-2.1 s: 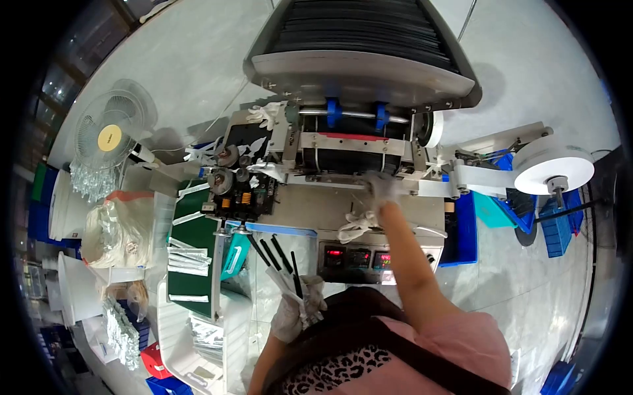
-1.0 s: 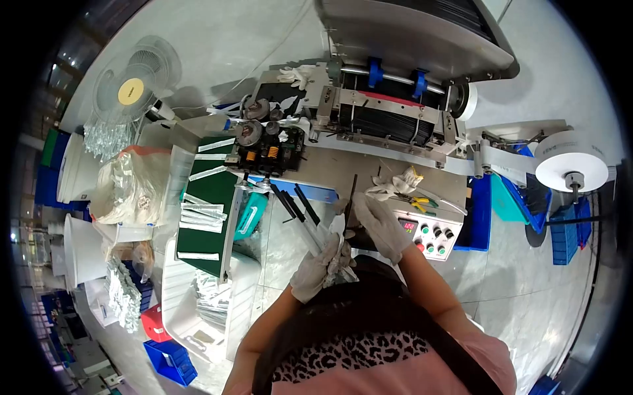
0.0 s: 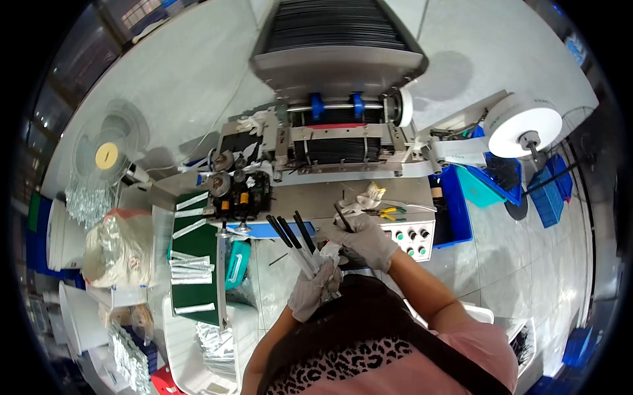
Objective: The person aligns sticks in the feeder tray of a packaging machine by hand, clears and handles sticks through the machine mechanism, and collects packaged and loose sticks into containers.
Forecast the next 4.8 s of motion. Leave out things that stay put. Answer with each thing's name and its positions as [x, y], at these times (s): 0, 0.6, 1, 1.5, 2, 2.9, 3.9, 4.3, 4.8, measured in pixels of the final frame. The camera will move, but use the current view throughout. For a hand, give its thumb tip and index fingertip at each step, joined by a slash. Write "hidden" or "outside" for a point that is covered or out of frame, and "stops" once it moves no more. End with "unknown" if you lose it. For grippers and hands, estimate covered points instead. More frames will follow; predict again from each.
bundle of long black sticks: [292, 232] [317, 207] [322, 222] [306, 227] [376, 181] [336, 230] [211, 236] [194, 233] [182, 238]
bunch of white paper wrappers: [316, 262] [336, 246] [335, 272] [321, 269] [302, 268] [220, 336] [77, 281] [100, 233] [102, 236]
left hand: [330, 258]/[341, 260] [344, 237]/[359, 244] [344, 266]/[357, 272] [330, 275]/[343, 278] [293, 283]/[308, 288] [231, 337]/[244, 330] [83, 267]/[86, 270] [109, 236]/[109, 247] [106, 241]/[102, 243]
right hand: [324, 232]/[328, 238] [449, 177]/[453, 176] [321, 249]/[309, 236] [284, 213]/[296, 230] [408, 124]/[398, 134] [320, 182]/[319, 200] [204, 211]/[203, 216] [191, 213]/[193, 217] [181, 213]/[184, 218]

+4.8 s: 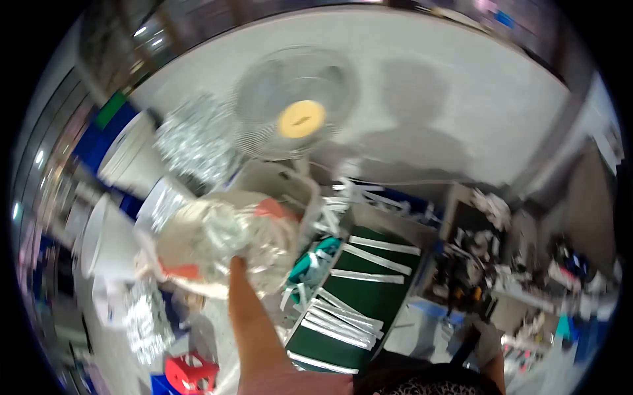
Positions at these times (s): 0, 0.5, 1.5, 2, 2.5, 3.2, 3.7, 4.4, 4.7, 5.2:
bundle of long black sticks: [466, 346] [508, 331] [572, 331] [564, 317] [561, 316] [557, 326] hidden hidden hidden hidden
single long black stick: hidden hidden hidden [572, 316] [558, 311] [552, 323] hidden hidden hidden hidden
left hand: [235, 239]/[222, 235] [514, 318]/[518, 309] [571, 288]/[568, 287] [578, 299]/[574, 300] [561, 309]/[560, 304] [556, 306]/[551, 301] [543, 320]/[542, 319] [524, 299]/[523, 298] [513, 294]/[511, 291] [506, 283]/[508, 281]
right hand: [477, 317]/[469, 320] [496, 345]/[483, 344] [563, 342]/[556, 343] [560, 336]/[554, 336] [559, 338]/[545, 343] [548, 352]/[540, 350] unknown

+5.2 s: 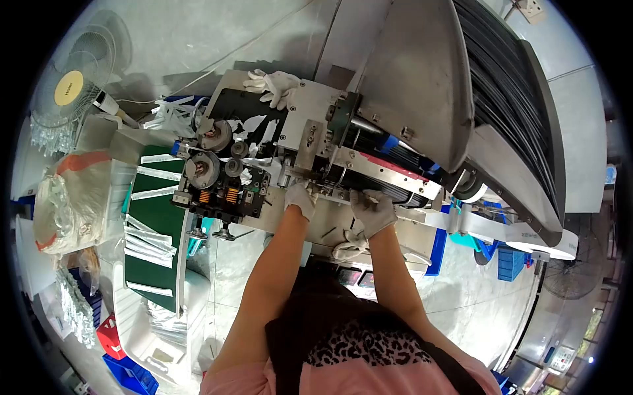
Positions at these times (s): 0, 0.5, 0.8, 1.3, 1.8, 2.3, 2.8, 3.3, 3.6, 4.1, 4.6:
left hand: [301, 179]/[305, 176] [301, 183]/[297, 177] [306, 198]/[304, 193] [358, 219]/[353, 195] [350, 198]/[346, 188] [359, 197]/[363, 190] [354, 194]/[356, 185] [352, 192]/[355, 177] [355, 196]/[357, 183] [360, 198]/[366, 190] [366, 199]/[370, 192]
right hand: [368, 191]/[364, 188] [369, 190]/[365, 185] [368, 191]/[365, 185] [376, 194]/[366, 188] [386, 207]/[385, 197] [382, 202]/[381, 194] [374, 204]/[376, 195] [378, 201]/[384, 192] [381, 209]/[389, 205] [372, 208]/[379, 198] [378, 220]/[377, 214]

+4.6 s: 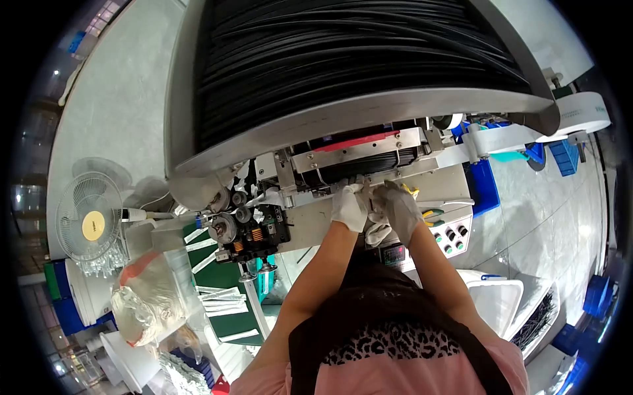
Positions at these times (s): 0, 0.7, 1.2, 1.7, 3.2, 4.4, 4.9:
white paper roll: [579, 114] [579, 114] [579, 114] [579, 114] [563, 122] [577, 128] [578, 118]
left hand: [357, 181]/[357, 173] [350, 164]/[353, 161] [367, 174]/[357, 166] [354, 179]/[360, 174] [372, 291]/[368, 288] [371, 232]/[368, 223] [347, 180]/[343, 176]
right hand: [379, 194]/[377, 189] [387, 239]/[386, 233] [375, 160]/[360, 139] [401, 270]/[400, 265] [578, 92]/[583, 86] [562, 99]/[566, 93] [533, 116]/[540, 102]

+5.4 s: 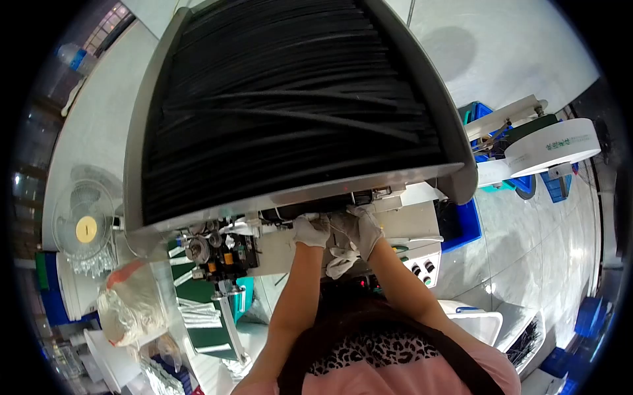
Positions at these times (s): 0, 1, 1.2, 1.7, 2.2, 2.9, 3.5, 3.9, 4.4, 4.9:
left hand: [309, 213]/[309, 209] [304, 213]/[311, 204] [284, 211]/[289, 215] [305, 217]/[309, 214] [305, 215]/[306, 212] [309, 207]/[311, 208] [318, 200]/[322, 194] [313, 210]/[313, 210] [299, 220]/[303, 217] [300, 214]/[309, 213]
right hand: [350, 205]/[341, 205] [330, 206]/[322, 204] [330, 208]/[326, 209] [328, 205]/[330, 204] [335, 210]/[332, 206] [346, 221]/[360, 203] [335, 228]/[335, 214] [334, 213]/[328, 208] [333, 208]/[328, 206] [326, 213]/[319, 214]

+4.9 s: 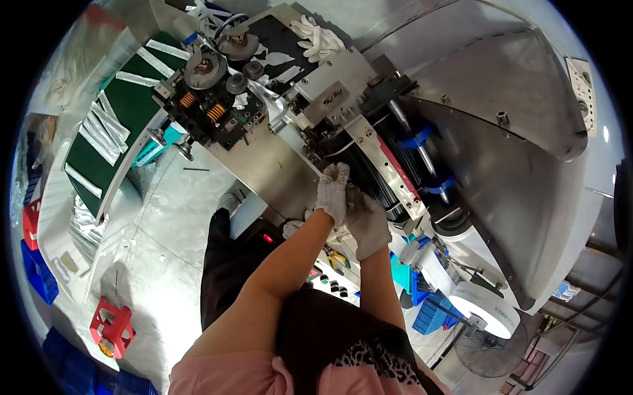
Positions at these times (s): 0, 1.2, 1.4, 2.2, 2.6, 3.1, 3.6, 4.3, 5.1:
short black stick piece: hidden hidden hidden hidden hidden hidden hidden [366, 236] [308, 257]
left hand: [346, 168]/[344, 173] [350, 174]/[349, 169] [350, 176]/[349, 171] [396, 193]/[388, 190] [333, 175]/[319, 176] [355, 175]/[351, 176] [340, 164]/[339, 173] [354, 215]/[355, 213] [314, 276]/[316, 271]
right hand: [366, 195]/[357, 187] [367, 192]/[360, 187] [364, 191]/[358, 191] [379, 195]/[371, 191] [375, 199]/[375, 204] [376, 202]/[376, 209] [356, 183]/[346, 186] [351, 246]/[338, 266] [395, 250]/[392, 238]

